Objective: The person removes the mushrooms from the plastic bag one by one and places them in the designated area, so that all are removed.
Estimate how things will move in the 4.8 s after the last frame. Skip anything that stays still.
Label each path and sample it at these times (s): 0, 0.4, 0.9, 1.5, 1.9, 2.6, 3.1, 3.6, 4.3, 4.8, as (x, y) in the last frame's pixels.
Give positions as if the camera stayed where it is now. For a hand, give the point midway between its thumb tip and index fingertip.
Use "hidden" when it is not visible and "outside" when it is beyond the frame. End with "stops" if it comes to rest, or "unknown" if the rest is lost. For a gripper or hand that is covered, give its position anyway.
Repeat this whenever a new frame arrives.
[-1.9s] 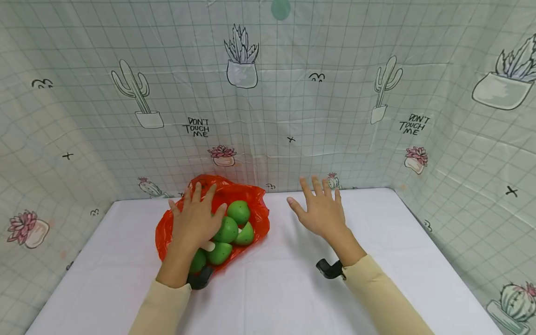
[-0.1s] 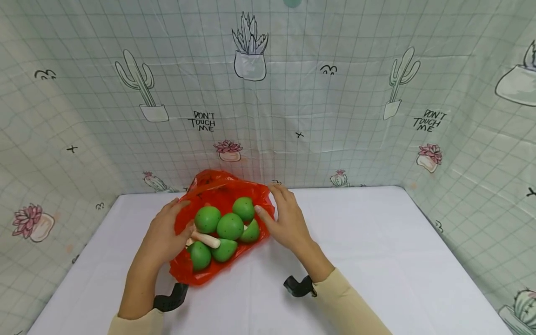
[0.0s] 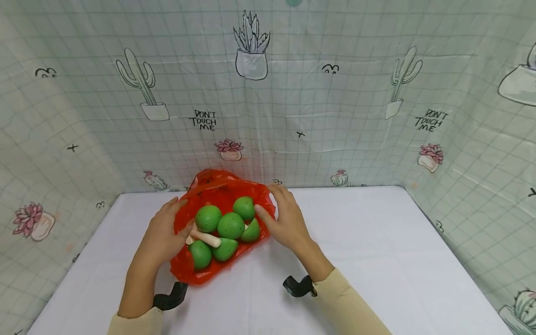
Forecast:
right hand: (264, 196) (260, 195) (252, 203) (253, 201) (252, 200) (251, 204) (250, 205) (252, 202) (252, 199) (251, 198)

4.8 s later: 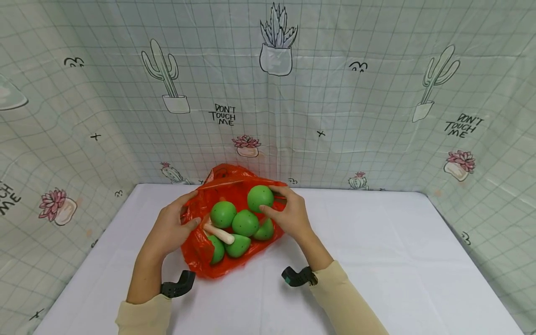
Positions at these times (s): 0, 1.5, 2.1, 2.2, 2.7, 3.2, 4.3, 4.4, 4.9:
green toy mushroom with white stem: (260, 198) (284, 179) (305, 173) (307, 174) (315, 178) (315, 187) (315, 206) (315, 208) (316, 215)
right hand: (267, 196) (295, 180) (315, 174) (317, 174) (324, 177) (323, 185) (321, 204) (321, 207) (322, 216)

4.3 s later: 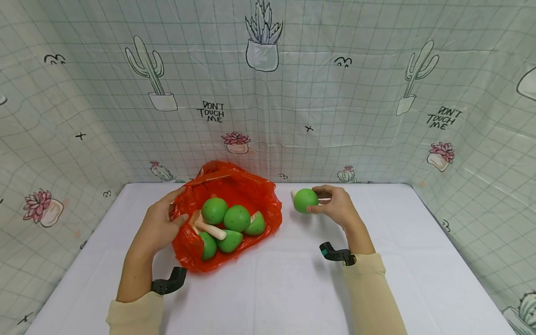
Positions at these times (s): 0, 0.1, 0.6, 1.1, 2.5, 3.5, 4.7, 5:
green toy mushroom with white stem: (305, 200) (305, 202) (306, 208) (308, 211) stops
right hand: (311, 198) (311, 201) (312, 209) (313, 212) (317, 204) (312, 189) (284, 190) (276, 192)

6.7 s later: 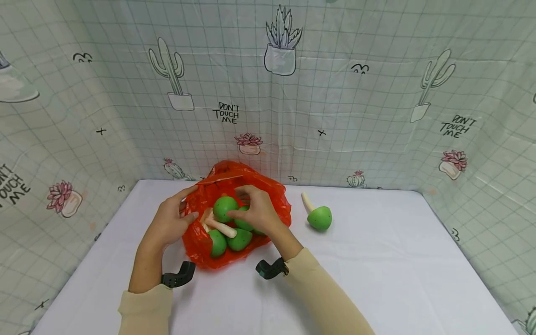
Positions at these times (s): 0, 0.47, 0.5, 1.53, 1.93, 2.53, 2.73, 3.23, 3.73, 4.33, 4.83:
green toy mushroom with white stem: (225, 208) (225, 208) (225, 208) (225, 209) (225, 207) (225, 201) (226, 199) (232, 198) (240, 197) (254, 196) (275, 190)
right hand: (234, 201) (230, 203) (230, 203) (227, 206) (227, 204) (229, 198) (230, 197) (236, 196) (244, 197) (259, 195) (281, 191)

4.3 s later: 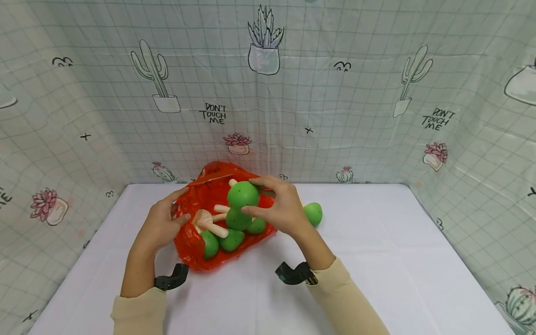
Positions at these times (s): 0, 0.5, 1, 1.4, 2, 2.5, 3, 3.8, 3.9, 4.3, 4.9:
green toy mushroom with white stem: (243, 195) (263, 189) (288, 184) (305, 185) (325, 187) (331, 193) (334, 199) (335, 210) stops
right hand: (248, 194) (269, 189) (295, 185) (311, 185) (331, 184) (337, 189) (340, 196) (340, 208) stops

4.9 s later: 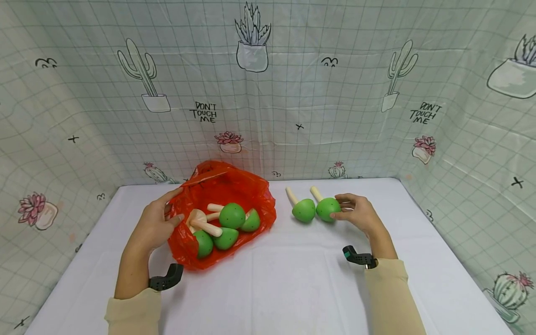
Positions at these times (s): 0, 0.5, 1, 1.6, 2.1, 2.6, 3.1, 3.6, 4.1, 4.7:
right hand: (333, 204) (335, 201) (335, 192) (316, 190) (292, 197) (271, 205) (255, 213) (236, 219) (220, 226) (216, 229)

